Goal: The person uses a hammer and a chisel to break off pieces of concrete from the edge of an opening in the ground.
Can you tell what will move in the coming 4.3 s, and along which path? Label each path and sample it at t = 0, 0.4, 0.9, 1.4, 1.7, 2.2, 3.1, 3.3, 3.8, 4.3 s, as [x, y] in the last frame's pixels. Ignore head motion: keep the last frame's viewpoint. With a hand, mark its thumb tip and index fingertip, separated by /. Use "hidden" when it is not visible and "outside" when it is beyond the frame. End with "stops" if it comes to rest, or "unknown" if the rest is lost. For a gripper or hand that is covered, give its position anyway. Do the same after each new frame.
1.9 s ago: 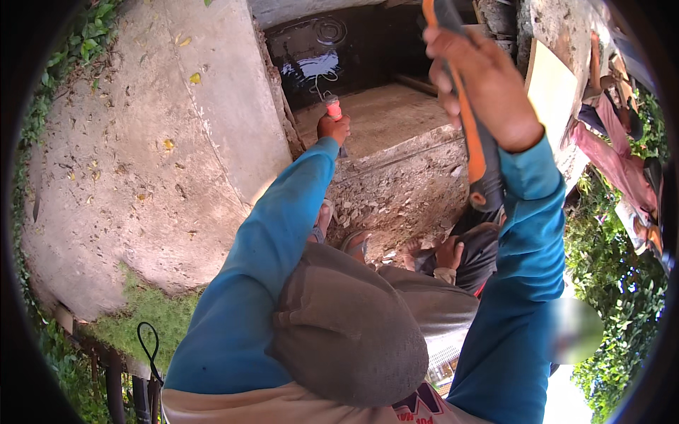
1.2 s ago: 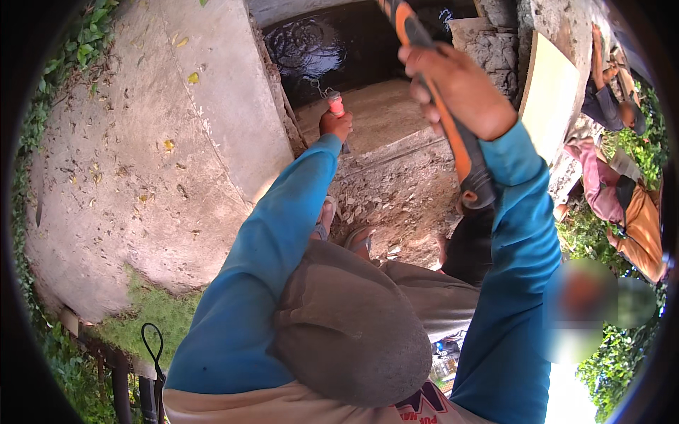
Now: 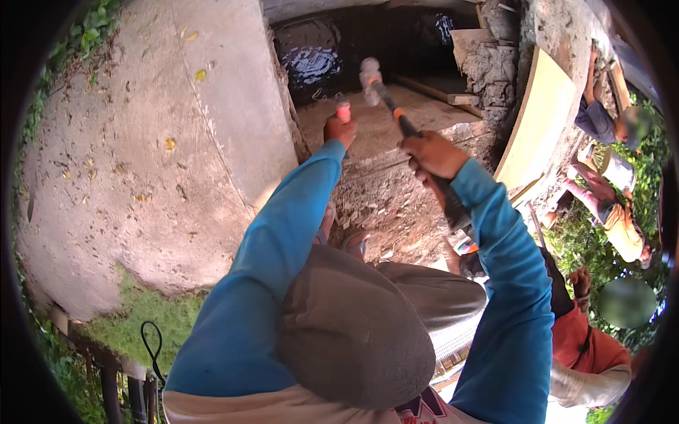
hammer with orange and black handle: [402, 120] [483, 57] [380, 62] [384, 125] [428, 51] [391, 115] [390, 86] [451, 69] [376, 84] [374, 118]
chisel with red grip: [345, 119] [349, 120] [332, 123] [330, 122] [335, 121] stops
left hand: [349, 107]/[345, 111] [363, 119]/[359, 120] [345, 121]/[341, 123] [352, 122]/[349, 122] [347, 120]/[343, 122] [351, 124]/[348, 126] [348, 116]/[345, 117] stops
right hand: [400, 138]/[407, 144] outside [373, 89]/[384, 106] [383, 144]/[396, 154] [430, 73]/[427, 93] [391, 133]/[402, 142] [389, 111]/[400, 121] outside [375, 107]/[386, 119] [381, 142]/[396, 148]

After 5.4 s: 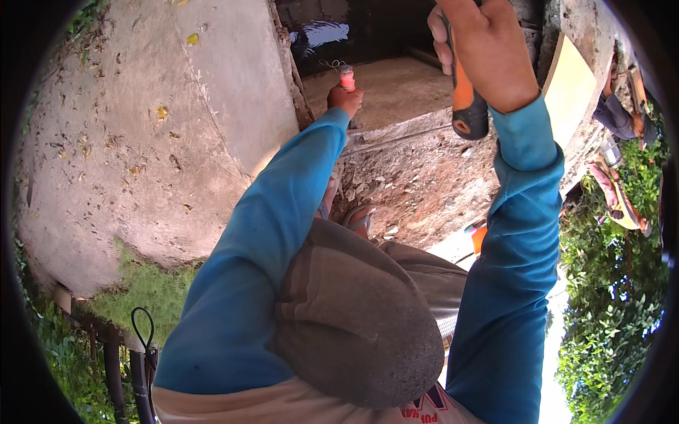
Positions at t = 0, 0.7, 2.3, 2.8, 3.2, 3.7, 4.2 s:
hammer with orange and black handle: [460, 53] [420, 25] [428, 206] [416, 217] [416, 217] [410, 216] [403, 209]
chisel with red grip: [349, 89] [345, 87] [339, 94] [338, 100] [332, 92] [338, 61] [405, 120]
left hand: [358, 90]/[354, 91] [357, 90]/[354, 92] [351, 76]/[344, 82] [347, 84]/[339, 93] [344, 72]/[336, 77] [346, 36]/[339, 45] [421, 129]/[410, 127]
right hand: outside/[427, 3] [402, 48]/[412, 57] [416, 217]/[413, 222] [404, 224]/[400, 228] [405, 224]/[401, 229] [397, 220]/[397, 221] [401, 195]/[398, 197]

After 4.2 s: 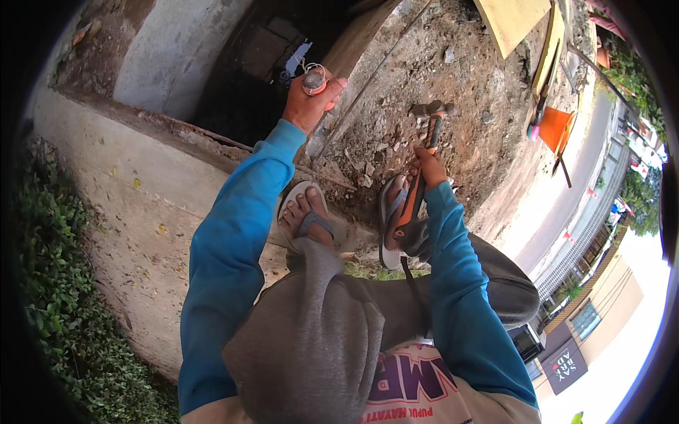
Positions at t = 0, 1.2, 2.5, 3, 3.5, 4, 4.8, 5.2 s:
hammer with orange and black handle: [426, 161] [403, 199] [406, 186] [594, 236] [405, 217] [391, 186] [397, 153] [388, 177]
chisel with red grip: [319, 89] [342, 116] [336, 101] [333, 95] [333, 96] [335, 92] [331, 92] [330, 88]
left hand: [342, 82]/[332, 90] [361, 106]/[356, 110] [361, 104]/[353, 103] [355, 103]/[345, 103] [358, 99]/[346, 102] [355, 91]/[351, 87] [353, 96]/[342, 98] [345, 90]/[337, 96]
right hand: [415, 148]/[415, 152] [396, 209]/[405, 203] [394, 189]/[406, 196] [417, 150]/[443, 157] [339, 229]/[376, 216] [371, 195]/[389, 199] [345, 176]/[377, 168] [376, 183]/[391, 188]

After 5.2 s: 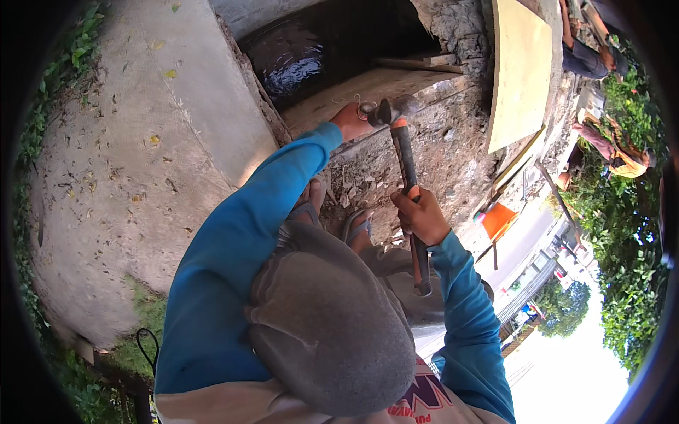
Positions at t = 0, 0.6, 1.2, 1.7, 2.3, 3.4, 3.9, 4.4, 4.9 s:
hammer with orange and black handle: [412, 191] [484, 174] [536, 147] [423, 157] [481, 157] [399, 214] [487, 204] [500, 179] [408, 202]
chisel with red grip: [365, 112] [365, 119] [353, 121] [331, 116] [347, 135] [352, 143] [354, 139] [349, 138] [358, 137]
left hand: [376, 120]/[365, 121] [381, 131]/[372, 127] [371, 130]/[362, 128] [351, 108]/[344, 113] [361, 141]/[355, 136] [368, 149]/[366, 137] [367, 149]/[362, 142] stops
right hand: [401, 192]/[408, 200] [436, 167]/[441, 179] [469, 129]/[469, 145] [400, 171]/[410, 180] [445, 166]/[456, 170] [387, 217]/[395, 226] [430, 187]/[432, 196] [454, 180]/[458, 186] [388, 212]/[396, 216]

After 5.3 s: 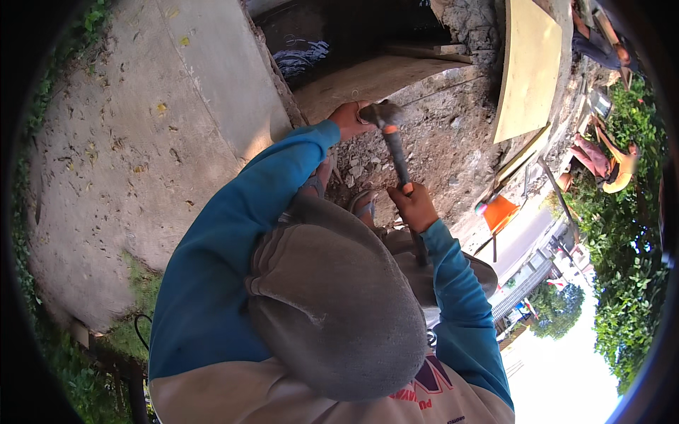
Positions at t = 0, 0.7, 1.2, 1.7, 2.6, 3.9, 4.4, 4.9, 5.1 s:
hammer with orange and black handle: [405, 184] [439, 136] [433, 152] [409, 163] [413, 167] [494, 245] [486, 214] [437, 229] [483, 250]
chisel with red grip: [363, 114] [358, 93] [366, 115] [358, 106] [349, 102] [372, 175] [368, 164] [359, 167] [361, 163]
left hand: [374, 126]/[369, 118] [372, 94]/[364, 97] [378, 117]/[368, 114] [374, 115]/[364, 111] [379, 109]/[365, 110] [377, 186]/[372, 175] [370, 181]/[362, 168] [360, 184]/[356, 172] [361, 180]/[357, 169]
right hand: [399, 190]/[403, 197] [412, 138]/[418, 150] [409, 151]/[412, 164] [397, 170]/[402, 182] [398, 170]/[400, 179] [472, 233]/[465, 240] [458, 209]/[455, 218] [421, 228]/[422, 237] [447, 229]/[445, 235]

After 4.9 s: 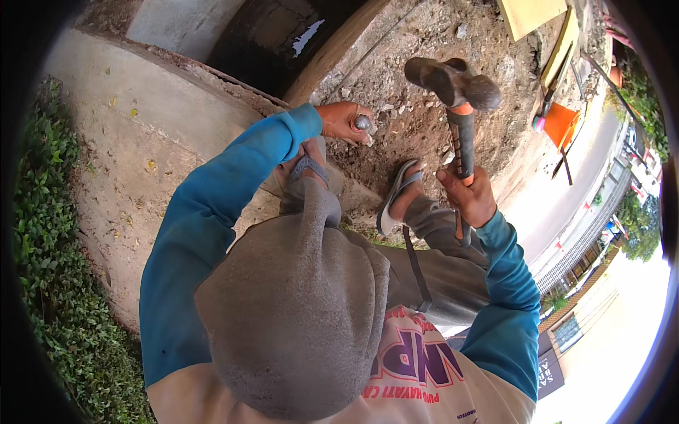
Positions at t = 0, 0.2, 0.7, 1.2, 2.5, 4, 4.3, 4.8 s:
hammer with orange and black handle: [466, 170] [527, 190] [489, 164] [437, 161] [447, 181] [448, 174] [451, 160] [426, 128]
chisel with red grip: [360, 123] [361, 117] [356, 116] [353, 120] [384, 122] [377, 127] [308, 71] [307, 62]
left hand: [368, 140]/[359, 130] [368, 136]/[360, 125] [365, 135]/[357, 125] [364, 144]/[356, 136] [401, 133]/[394, 108] [393, 133]/[387, 108] [318, 45]/[308, 40] [318, 42]/[310, 39]
right hand: [443, 174]/[450, 184] [467, 170]/[470, 178] [454, 173]/[459, 180] [420, 169]/[425, 181] [436, 191]/[445, 203] [438, 183]/[443, 188] [436, 168]/[441, 175] [406, 139]/[418, 141]

